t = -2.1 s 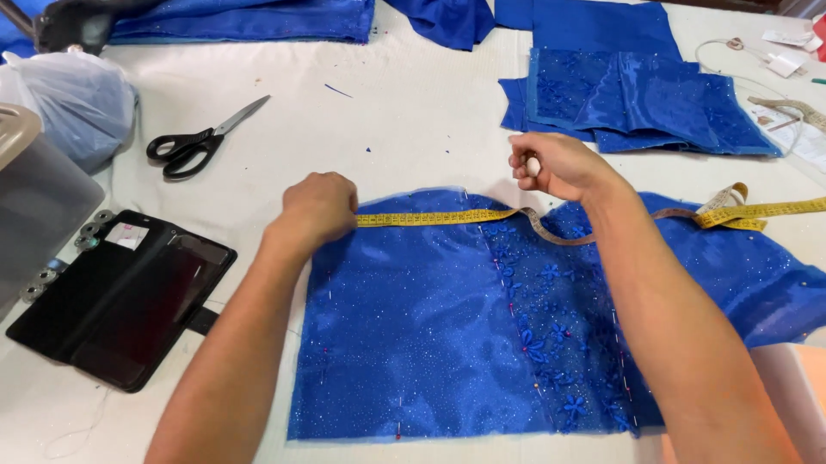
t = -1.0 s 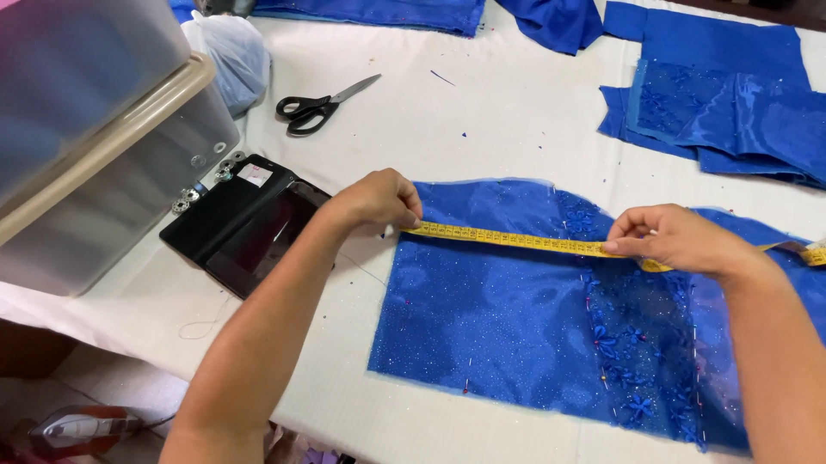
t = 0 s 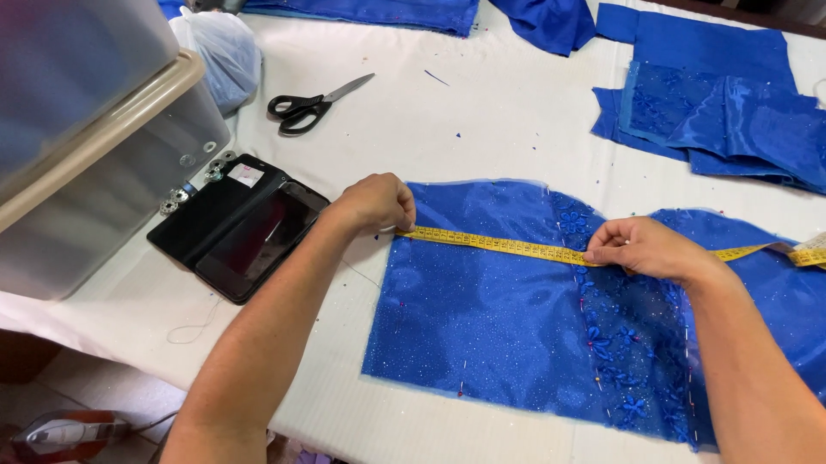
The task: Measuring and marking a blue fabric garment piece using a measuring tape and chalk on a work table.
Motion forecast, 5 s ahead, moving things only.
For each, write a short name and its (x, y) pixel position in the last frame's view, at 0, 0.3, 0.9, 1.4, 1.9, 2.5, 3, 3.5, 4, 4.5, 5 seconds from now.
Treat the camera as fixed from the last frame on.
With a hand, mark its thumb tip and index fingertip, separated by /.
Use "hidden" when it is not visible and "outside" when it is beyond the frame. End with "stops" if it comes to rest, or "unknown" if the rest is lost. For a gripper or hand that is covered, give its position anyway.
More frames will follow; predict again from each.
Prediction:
yellow measuring tape: (561, 255) (560, 255) (567, 256) (596, 258) (607, 260) (679, 259) (678, 260) (673, 261) (671, 262) (659, 265) (648, 267)
white tailor's chalk: hidden hidden hidden hidden (616, 213) (545, 241) (544, 245) (543, 249) (542, 254) hidden hidden
left hand: (409, 228)/(410, 230) (406, 227)/(412, 230) (408, 229)/(413, 230) (412, 216)/(407, 207) (551, 301)/(532, 260) (560, 313)/(537, 265) (562, 312)/(540, 266) (560, 312)/(540, 267) (555, 304)/(535, 262) (545, 304)/(531, 261) (547, 308)/(529, 262)
right hand: (585, 256)/(589, 261) (586, 256)/(588, 261) (589, 261)/(593, 253) (630, 224)/(635, 216) (613, 230)/(614, 200) (548, 243)/(544, 236) (546, 243)/(541, 242) (546, 243)/(540, 243) (552, 261)/(545, 257) (547, 271)/(543, 267) (550, 263)/(546, 266)

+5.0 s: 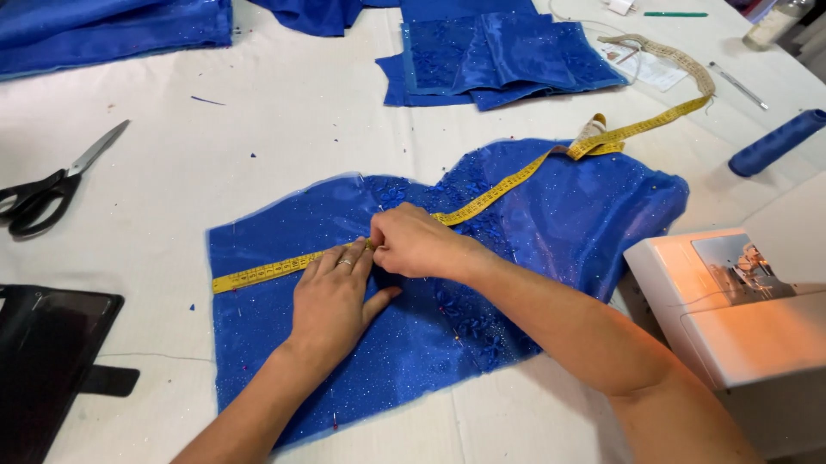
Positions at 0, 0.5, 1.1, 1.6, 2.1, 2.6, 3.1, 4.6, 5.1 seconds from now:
yellow measuring tape: (465, 214) (477, 205) (426, 225) (387, 216) (392, 201) (418, 274) (415, 283) (423, 286) (422, 286)
left hand: (398, 291)/(369, 254) (398, 289)/(369, 253) (253, 286)/(245, 272) (226, 294)/(228, 286) (220, 282)/(218, 282) (229, 332)/(227, 327) (222, 343)/(220, 344) (436, 381)/(391, 300) (443, 379)/(393, 302)
right hand: (380, 249)/(381, 253) (380, 239)/(373, 232) (410, 200)/(414, 195) (419, 208)/(431, 201) (417, 196)/(427, 192) (446, 254)/(464, 260) (440, 263)/(449, 273) (438, 271)/(450, 280) (436, 279)/(450, 278)

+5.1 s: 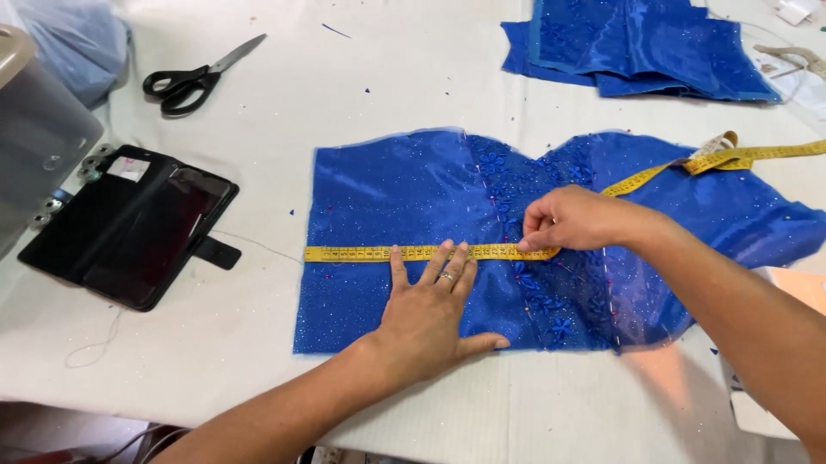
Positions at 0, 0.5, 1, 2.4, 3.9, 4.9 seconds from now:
yellow measuring tape: (506, 251) (531, 252) (514, 254) (588, 213) (576, 225) (499, 254)
white tailor's chalk: hidden (519, 206) (485, 224) (473, 237) (476, 267) hidden
left hand: (509, 341)/(475, 258) (512, 338)/(473, 266) (510, 340)/(473, 264) (510, 340)/(472, 266) (483, 321)/(468, 275) (329, 258)/(324, 244)
right hand: (519, 249)/(534, 252) (515, 223)/(506, 217) (485, 231)/(476, 225) (476, 241)/(476, 234) (482, 273)/(486, 264) (517, 252)/(527, 244)

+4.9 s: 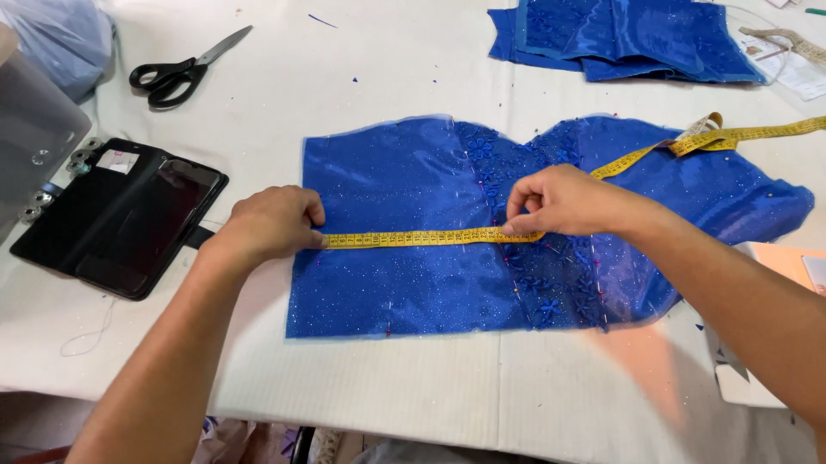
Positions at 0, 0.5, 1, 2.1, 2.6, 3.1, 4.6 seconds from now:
yellow measuring tape: (488, 235) (496, 220) (504, 288) (509, 292) (516, 288) (528, 287) (583, 252)
white tailor's chalk: hidden hidden hidden hidden (572, 246) (510, 255) (470, 280)
left hand: (321, 242)/(316, 229) (316, 230)/(309, 232) (316, 293)/(312, 294) (488, 403)/(453, 296) (493, 396)/(453, 294) (497, 394)/(460, 295) (502, 388)/(460, 293)
right hand: (506, 232)/(516, 224) (537, 225)/(543, 224) (536, 280)/(542, 289) (531, 283)/(535, 298) (532, 273)/(538, 273) (511, 265)/(503, 259) (472, 284)/(471, 288)

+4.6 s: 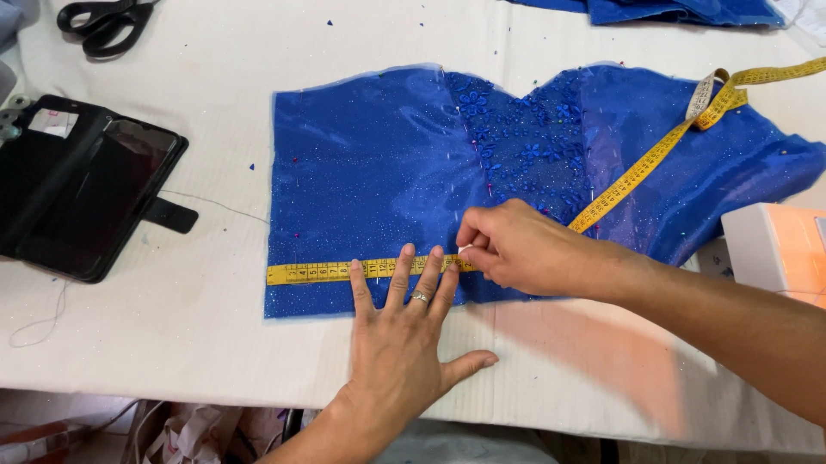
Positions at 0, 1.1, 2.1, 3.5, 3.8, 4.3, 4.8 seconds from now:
yellow measuring tape: (587, 218) (581, 225) (552, 253) (484, 269) (491, 309) (484, 311) (481, 309)
white tailor's chalk: (465, 250) (469, 267) (556, 160) (560, 219) (560, 255) (541, 263) (530, 267)
left hand: (498, 361)/(454, 264) (498, 361)/(456, 261) (452, 355)/(396, 251) (402, 361)/(338, 282) (409, 399)/(345, 309) (409, 398)/(337, 312) (474, 425)/(432, 312)
right hand: (466, 254)/(465, 258) (469, 272)/(470, 275) (535, 139)/(540, 158) (521, 252)/(529, 253) (528, 296)/(533, 299) (508, 299)/(519, 306) (497, 306)/(508, 311)

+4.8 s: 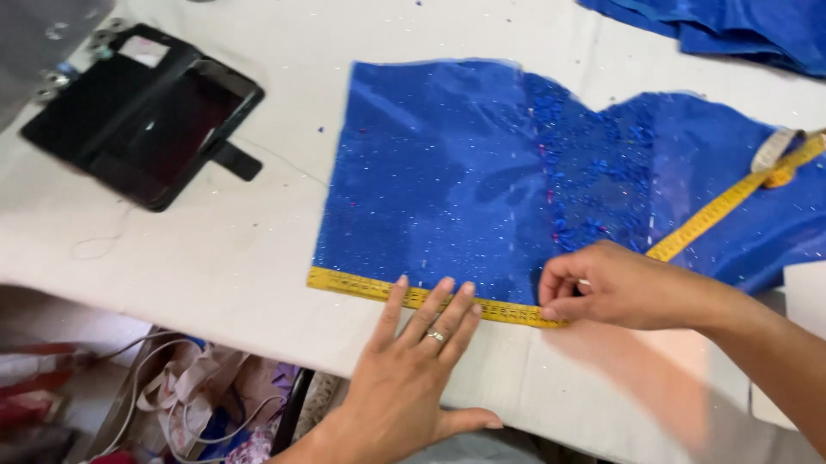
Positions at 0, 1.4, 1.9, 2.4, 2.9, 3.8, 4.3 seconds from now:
yellow measuring tape: (527, 314) (656, 269) (647, 274) (647, 275) (647, 274) (658, 271) (666, 263)
white tailor's chalk: (583, 282) (552, 306) (532, 299) (513, 293) (510, 294) (527, 298) (530, 286)
left hand: (503, 427)/(478, 307) (520, 428)/(504, 315) (518, 430)/(508, 319) (520, 433)/(500, 314) (520, 429)/(502, 315) (531, 432)/(507, 316) (528, 437)/(502, 316)
right hand: (541, 315)/(551, 322) (544, 311)/(530, 317) (520, 301)/(502, 297) (515, 300)/(519, 293) (516, 301)/(520, 296) (531, 310)/(530, 293) (527, 294)/(530, 283)

